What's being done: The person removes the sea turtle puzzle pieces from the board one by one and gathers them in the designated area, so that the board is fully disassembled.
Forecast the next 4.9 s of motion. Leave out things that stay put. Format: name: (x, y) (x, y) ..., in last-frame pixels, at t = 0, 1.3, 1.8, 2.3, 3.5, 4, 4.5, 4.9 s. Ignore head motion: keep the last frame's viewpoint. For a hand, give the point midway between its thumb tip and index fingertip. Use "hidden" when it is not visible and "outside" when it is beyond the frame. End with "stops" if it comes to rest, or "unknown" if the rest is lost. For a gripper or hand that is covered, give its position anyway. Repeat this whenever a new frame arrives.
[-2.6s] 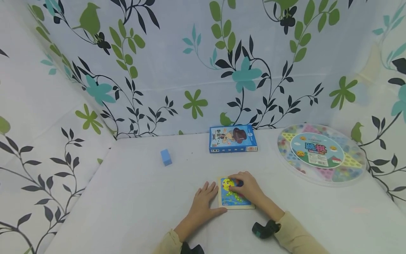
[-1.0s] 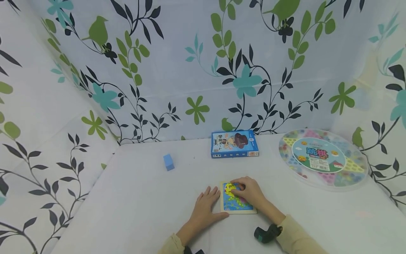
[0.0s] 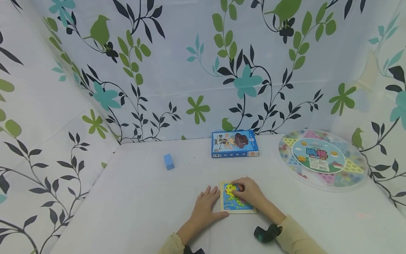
puzzle piece with yellow turtle head: (230, 188) (231, 188) (233, 186) (238, 182) (256, 176) (260, 178) (262, 181) (262, 183)
right hand: (228, 187) (230, 187) (232, 184) (238, 181) (256, 175) (259, 177) (261, 180) (262, 181)

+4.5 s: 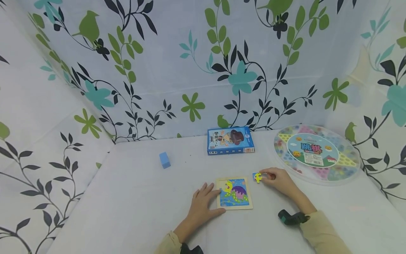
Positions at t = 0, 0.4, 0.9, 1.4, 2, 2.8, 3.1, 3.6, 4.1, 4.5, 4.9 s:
right hand: (257, 176) (258, 177) (257, 177) (257, 174) (249, 172) (231, 178) (230, 181) (230, 184) stops

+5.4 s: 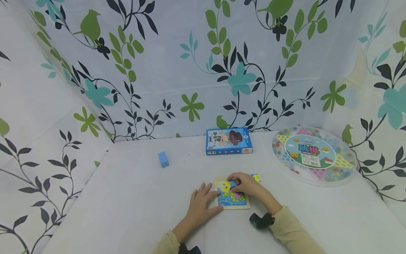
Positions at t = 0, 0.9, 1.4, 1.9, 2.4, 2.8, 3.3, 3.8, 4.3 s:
blue puzzle piece with yellow and purple patches: (232, 184) (232, 185) (232, 184) (232, 183) (230, 184) (231, 184) (233, 183) (248, 178) (263, 175)
right hand: (225, 185) (223, 186) (223, 185) (227, 184) (224, 184) (225, 185) (229, 183) (246, 177) (260, 175)

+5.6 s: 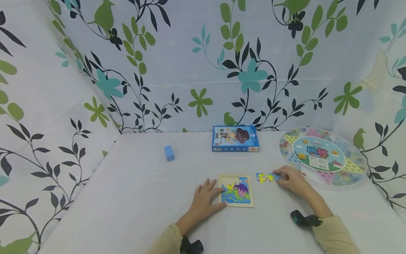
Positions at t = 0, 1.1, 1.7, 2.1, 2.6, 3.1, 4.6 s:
light blue corner puzzle piece: (244, 181) (244, 181) (243, 181) (243, 181) (243, 181) (244, 180) (266, 171)
right hand: (271, 176) (244, 176) (238, 182) (238, 182) (238, 182) (239, 181) (264, 171)

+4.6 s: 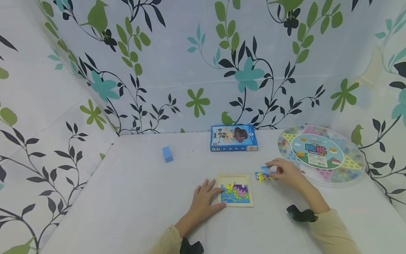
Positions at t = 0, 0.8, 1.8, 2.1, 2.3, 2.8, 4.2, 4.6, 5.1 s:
light blue corner puzzle piece: (265, 170) (284, 175) stops
right hand: (263, 170) (283, 173) (282, 174) (282, 172) (280, 171) (263, 164) (224, 187) (224, 190) (224, 190)

